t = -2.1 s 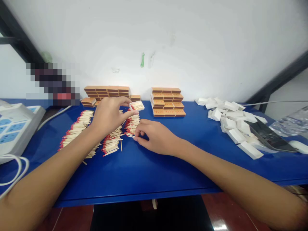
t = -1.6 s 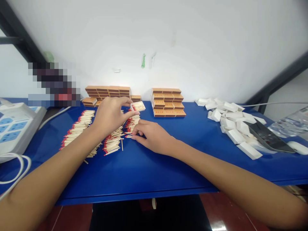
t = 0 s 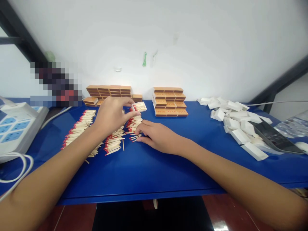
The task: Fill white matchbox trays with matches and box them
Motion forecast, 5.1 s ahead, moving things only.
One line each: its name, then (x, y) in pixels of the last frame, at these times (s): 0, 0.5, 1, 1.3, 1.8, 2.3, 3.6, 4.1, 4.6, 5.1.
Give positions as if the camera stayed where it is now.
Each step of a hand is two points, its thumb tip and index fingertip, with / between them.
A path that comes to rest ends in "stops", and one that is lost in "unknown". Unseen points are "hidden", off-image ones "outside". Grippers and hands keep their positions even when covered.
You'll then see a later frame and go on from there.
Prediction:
white matchbox tray filled with matches: (140, 107) (140, 108) (140, 108) (140, 109) (142, 112) (148, 115) (143, 113) (149, 119) stops
small bunch of red-tipped matches: (134, 138) (136, 140) (141, 139) (138, 140) (142, 131) (148, 112) (145, 115) (148, 116) stops
left hand: (141, 110)/(135, 107) (141, 112)/(135, 108) (141, 112)/(135, 108) (141, 112)/(135, 108) (142, 116)/(137, 111) (148, 121)/(142, 113) (144, 119)/(139, 112) (150, 126)/(145, 117) stops
right hand: (138, 139)/(138, 138) (139, 139)/(143, 140) (144, 134)/(147, 136) (142, 140)/(145, 140) (146, 129)/(149, 131) (154, 111)/(155, 113) (153, 113)/(154, 115) (151, 115)/(152, 117) (154, 114)/(157, 115) (153, 113)/(156, 115)

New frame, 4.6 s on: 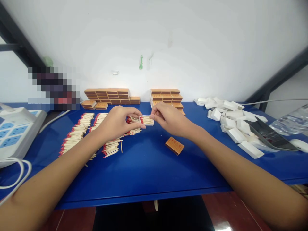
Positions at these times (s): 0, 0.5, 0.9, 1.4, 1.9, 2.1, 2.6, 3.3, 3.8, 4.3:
white matchbox tray filled with matches: (147, 121) (147, 121) (145, 117) (139, 110) (139, 111) (139, 111) stops
left hand: (147, 126)/(143, 118) (147, 127)/(143, 119) (146, 124)/(141, 116) (139, 114)/(134, 110) (141, 115)/(134, 110) (141, 115)/(134, 111) stops
right hand: (152, 115)/(155, 117) (150, 115)/(154, 117) (148, 113)/(148, 113) (140, 130)/(139, 130) (141, 132)/(142, 134) (144, 135)/(144, 135) (143, 134)/(141, 134) (146, 137)/(146, 139) (142, 139)/(142, 141) (142, 139)/(144, 141)

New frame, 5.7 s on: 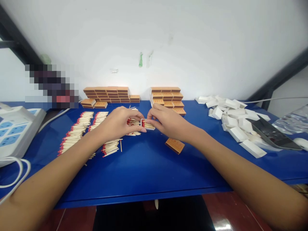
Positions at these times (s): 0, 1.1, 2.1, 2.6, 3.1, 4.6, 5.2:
white matchbox tray filled with matches: (148, 124) (139, 112) (141, 116) (145, 121) (146, 121) (149, 130) (151, 124)
orange matchbox sleeve: (175, 145) (175, 145) (175, 145) (175, 145) (175, 145) (175, 145) (165, 121)
left hand: (148, 130)/(144, 123) (142, 116)/(134, 113) (141, 122)/(137, 114) (145, 126)/(141, 119) (145, 126)/(141, 121) (150, 137)/(145, 129) (149, 131)/(145, 123)
right hand: (148, 120)/(150, 122) (142, 130)/(145, 132) (147, 118)/(149, 121) (150, 118)/(150, 119) (150, 118)/(149, 120) (163, 141)/(174, 133) (166, 129)/(162, 121)

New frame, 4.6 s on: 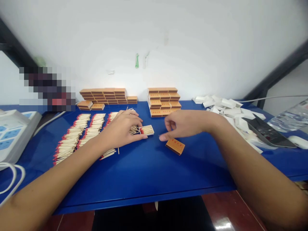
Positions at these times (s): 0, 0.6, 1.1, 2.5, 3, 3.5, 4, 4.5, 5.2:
white matchbox tray filled with matches: (147, 131) (148, 125) (147, 124) (141, 116) (143, 116) stops
orange matchbox sleeve: (175, 146) (162, 122) (160, 121) (154, 114) (158, 113) (161, 116) stops
left hand: (148, 138)/(143, 131) (147, 132)/(143, 124) (146, 130)/(143, 122) (141, 121)/(138, 113) (144, 123)/(140, 113) (146, 125)/(142, 114) (149, 119)/(145, 118) (152, 119)/(148, 115) (154, 119)/(148, 114)
right hand: (161, 142)/(172, 133) (164, 130)/(160, 122) (158, 129)/(157, 122) (147, 123)/(149, 114) (149, 124)/(150, 112) (152, 126)/(153, 112) (150, 127)/(149, 112) (149, 127)/(152, 113) (160, 110)/(152, 109)

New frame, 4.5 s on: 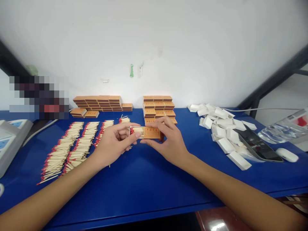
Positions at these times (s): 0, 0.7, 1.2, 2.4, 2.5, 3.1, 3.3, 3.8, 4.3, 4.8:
orange matchbox sleeve: (152, 133) (152, 132) (151, 133) (151, 133) (151, 133) (147, 138) (147, 137) (165, 110) (160, 111) (156, 111)
left hand: (144, 134)/(141, 127) (145, 135)/(142, 126) (145, 134)/(145, 127) (142, 133)/(143, 132) (141, 133)/(144, 131) (145, 137)/(149, 130) (144, 136)/(149, 129) (134, 127)/(133, 120) (120, 117)/(120, 115) (102, 106)/(103, 105)
right hand: (142, 141)/(145, 127) (152, 126)/(145, 121) (151, 128)/(145, 128) (152, 125)/(146, 131) (153, 124)/(147, 130) (150, 134)/(140, 125) (142, 146)/(140, 122) (162, 115)/(165, 108) (159, 114)/(162, 107) (145, 124)/(146, 127)

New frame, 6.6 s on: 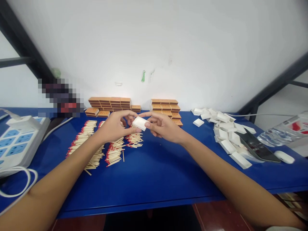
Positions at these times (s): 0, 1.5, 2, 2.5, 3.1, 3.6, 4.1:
white matchbox tray: (140, 123) (135, 119) (136, 120) (145, 133) (142, 129) (137, 120) (138, 124)
small bunch of red-tipped matches: hidden hidden hidden hidden hidden (135, 146) (146, 141)
left hand: (142, 131)/(140, 120) (136, 123)/(133, 121) (137, 125)/(134, 122) (145, 138)/(144, 130) (141, 133)/(141, 125) (137, 126)/(133, 120) (137, 129)/(135, 123)
right hand: (143, 124)/(138, 117) (139, 141)/(140, 143) (142, 138)/(144, 140) (149, 131)/(150, 133) (151, 130)/(149, 132) (142, 145)/(144, 146) (150, 138)/(153, 140)

